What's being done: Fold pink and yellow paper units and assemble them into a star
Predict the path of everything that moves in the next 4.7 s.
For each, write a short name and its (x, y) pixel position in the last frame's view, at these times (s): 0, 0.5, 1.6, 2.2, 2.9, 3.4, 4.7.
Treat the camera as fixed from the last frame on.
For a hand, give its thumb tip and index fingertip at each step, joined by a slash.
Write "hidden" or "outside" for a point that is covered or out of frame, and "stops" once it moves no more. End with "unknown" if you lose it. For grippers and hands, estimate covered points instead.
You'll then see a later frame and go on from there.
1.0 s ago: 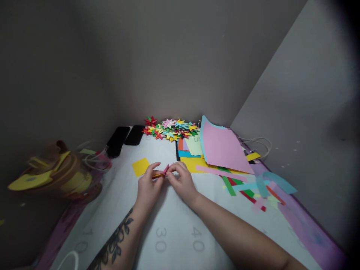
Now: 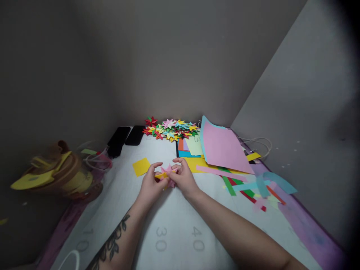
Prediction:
left hand: (169, 179)/(163, 165) (169, 175)/(161, 165) (166, 176)/(166, 174) (165, 175)/(166, 173) (164, 176)/(166, 174) (164, 175)/(165, 174) (168, 174)/(165, 171)
right hand: (168, 172)/(174, 162) (169, 173)/(173, 162) (174, 173)/(173, 169) (172, 174)/(167, 173) (173, 171)/(170, 174) (170, 172)/(168, 172) (170, 171)/(173, 161)

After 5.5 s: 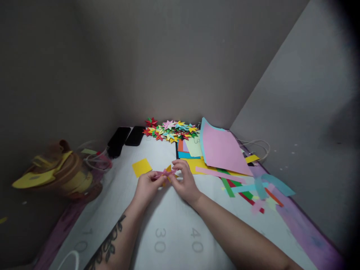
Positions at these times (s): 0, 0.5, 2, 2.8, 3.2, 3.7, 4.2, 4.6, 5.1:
right hand: (172, 176)/(173, 170) (169, 178)/(166, 177) (172, 175)/(169, 179) (171, 174)/(170, 176) (170, 173)/(174, 163) (172, 176)/(174, 164) (173, 176)/(171, 172) (170, 178)/(167, 177) (171, 176)/(168, 178)

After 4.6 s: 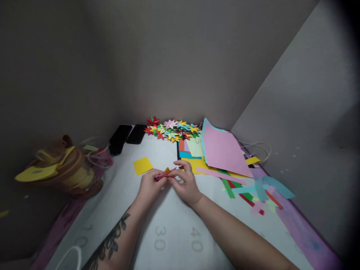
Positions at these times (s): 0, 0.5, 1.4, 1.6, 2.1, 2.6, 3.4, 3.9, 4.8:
left hand: (167, 177)/(168, 179) (167, 176)/(168, 178) (167, 176)/(168, 177) (167, 177)/(168, 178) (166, 177)/(168, 179) (167, 178)/(169, 178) (166, 177)/(168, 178) (171, 180)/(169, 187) (168, 174)/(166, 177)
right hand: (172, 177)/(169, 176) (173, 174)/(170, 176) (172, 174)/(173, 173) (173, 175)/(172, 172) (172, 175)/(168, 175) (174, 175)/(172, 177) (171, 175)/(168, 176) (172, 175)/(175, 164) (175, 173)/(177, 163)

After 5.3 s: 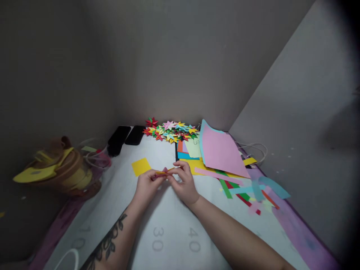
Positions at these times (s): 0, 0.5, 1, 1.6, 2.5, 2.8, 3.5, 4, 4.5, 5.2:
left hand: (165, 176)/(166, 176) (165, 176)/(167, 176) (164, 177)/(167, 177) (164, 177)/(167, 176) (165, 177)/(166, 181) (169, 177)/(165, 186) (164, 170)/(159, 182) (168, 176)/(166, 175) stops
right hand: (170, 175)/(168, 174) (170, 176)/(167, 176) (170, 174)/(169, 177) (170, 176)/(170, 178) (169, 174)/(167, 175) (169, 173)/(170, 172) (168, 174)/(176, 160) (172, 173)/(175, 163) (170, 176)/(168, 175) (169, 174)/(169, 175)

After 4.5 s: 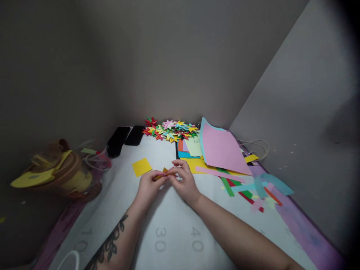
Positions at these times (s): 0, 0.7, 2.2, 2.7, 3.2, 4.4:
right hand: (171, 175)/(168, 175) (170, 174)/(170, 175) (172, 172)/(176, 161) (171, 176)/(167, 175) (171, 175)/(168, 174) (170, 175)/(170, 177)

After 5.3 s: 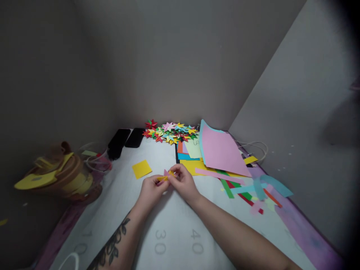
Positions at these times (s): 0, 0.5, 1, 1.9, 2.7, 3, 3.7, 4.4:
left hand: (169, 181)/(169, 188) (169, 177)/(169, 179) (169, 178)/(168, 178) (166, 179)/(168, 179) (165, 179)/(167, 178) (167, 179)/(168, 178) (169, 177)/(168, 187) (169, 179)/(167, 181)
right hand: (170, 177)/(172, 173) (170, 176)/(175, 162) (174, 174)/(174, 168) (171, 176)/(169, 178) (171, 176)/(167, 176) (170, 177)/(167, 177) (171, 175)/(176, 165) (174, 177)/(175, 172)

